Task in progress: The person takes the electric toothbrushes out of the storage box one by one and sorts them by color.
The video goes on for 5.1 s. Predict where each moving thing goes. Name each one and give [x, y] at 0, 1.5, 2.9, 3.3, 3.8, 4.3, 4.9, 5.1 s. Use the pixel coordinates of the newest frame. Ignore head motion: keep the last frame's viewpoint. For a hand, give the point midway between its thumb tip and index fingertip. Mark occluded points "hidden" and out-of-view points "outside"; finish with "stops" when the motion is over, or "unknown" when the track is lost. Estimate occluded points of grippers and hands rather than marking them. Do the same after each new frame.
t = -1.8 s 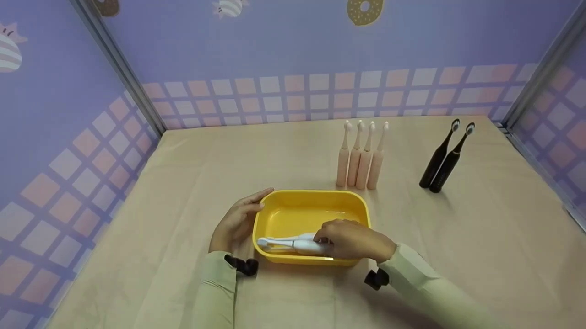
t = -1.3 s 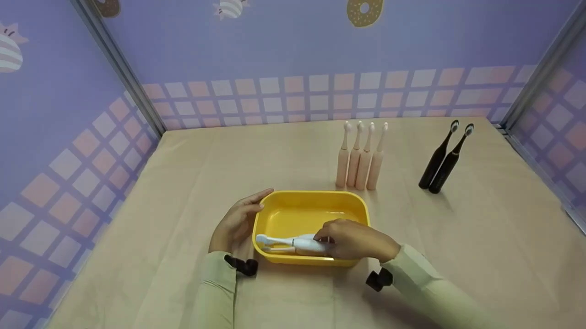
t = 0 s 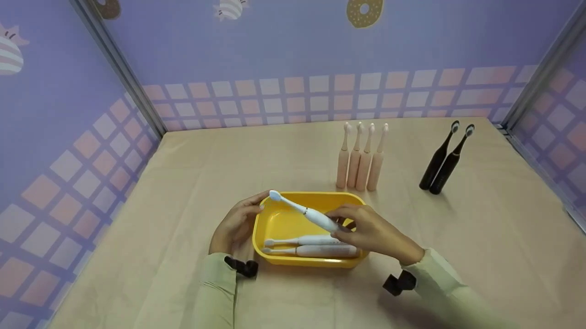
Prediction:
white electric toothbrush: [315, 217] [375, 196] [403, 192] stops
right hand: [325, 224] [369, 205] [396, 196] [397, 197] [397, 198] [396, 198] [405, 192] [413, 190]

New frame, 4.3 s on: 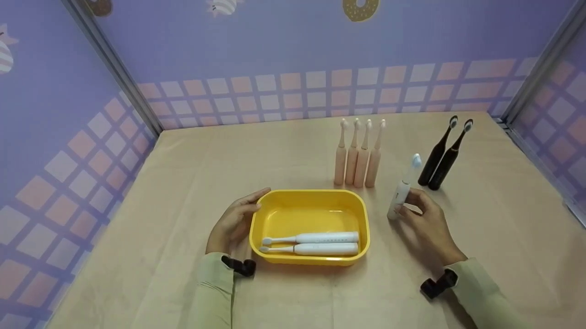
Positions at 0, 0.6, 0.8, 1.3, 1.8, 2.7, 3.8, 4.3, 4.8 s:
right hand: [394, 195] [403, 188] [411, 187] [402, 191] [366, 200] [331, 214] [314, 228] [315, 233] [314, 235]

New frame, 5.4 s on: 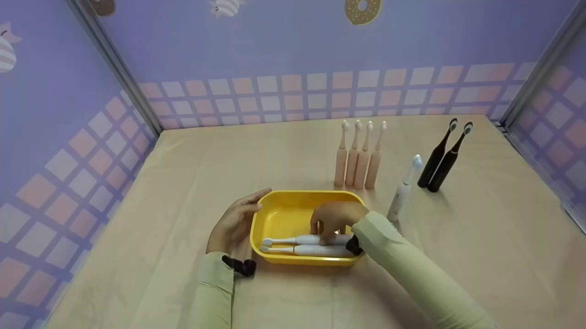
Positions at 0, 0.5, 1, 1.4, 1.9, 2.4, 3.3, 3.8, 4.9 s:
white electric toothbrush: [310, 239] [310, 239] [310, 239] [311, 238] [310, 235] [309, 227] [310, 214] [316, 207] [348, 196]
right hand: [314, 237] [314, 237] [314, 236] [316, 237] [315, 233] [315, 227] [316, 216] [322, 210] [348, 202]

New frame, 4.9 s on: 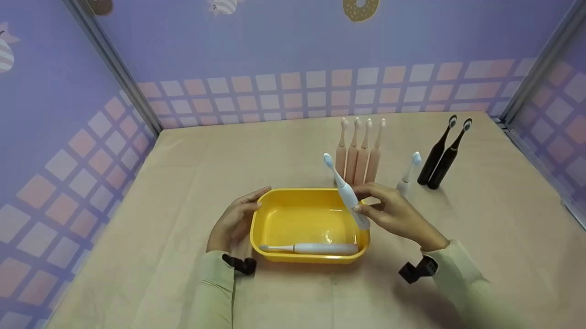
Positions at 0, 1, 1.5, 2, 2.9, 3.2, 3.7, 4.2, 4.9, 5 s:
white electric toothbrush: [347, 194] [378, 190] [391, 190] [403, 189] [417, 188] stops
right hand: [347, 200] [376, 197] [389, 197] [399, 194] [413, 191] [412, 190] [410, 192] [410, 192] [420, 184] [425, 181]

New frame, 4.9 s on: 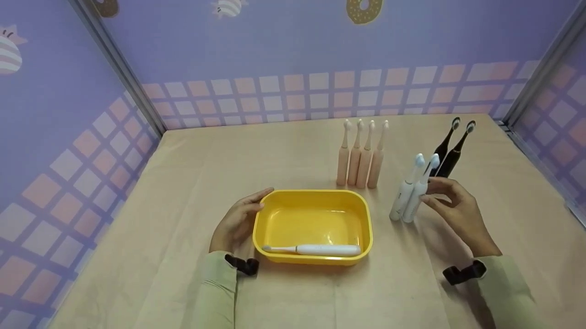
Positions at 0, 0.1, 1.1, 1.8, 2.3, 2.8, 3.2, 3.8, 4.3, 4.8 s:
right hand: [423, 186] [428, 183] [378, 201] [327, 217] [316, 228] [317, 235] [319, 242] [317, 247] stops

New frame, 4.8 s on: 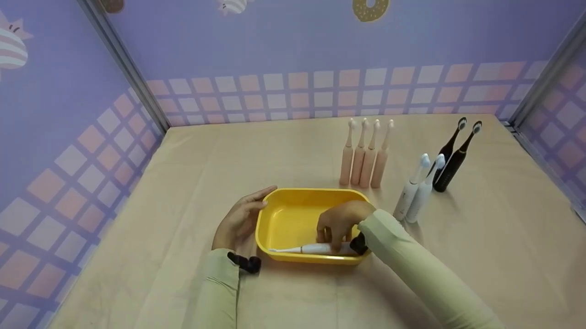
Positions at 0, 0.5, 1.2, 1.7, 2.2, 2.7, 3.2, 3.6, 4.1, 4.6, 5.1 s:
white electric toothbrush: [316, 249] [315, 242] [318, 214] [336, 200] [365, 193] [392, 192] [413, 192] [426, 192] [435, 194] [439, 196] [440, 196]
right hand: [324, 246] [325, 241] [327, 218] [341, 208] [363, 202] [387, 201] [406, 199] [417, 198] [425, 199] [429, 201] [432, 201]

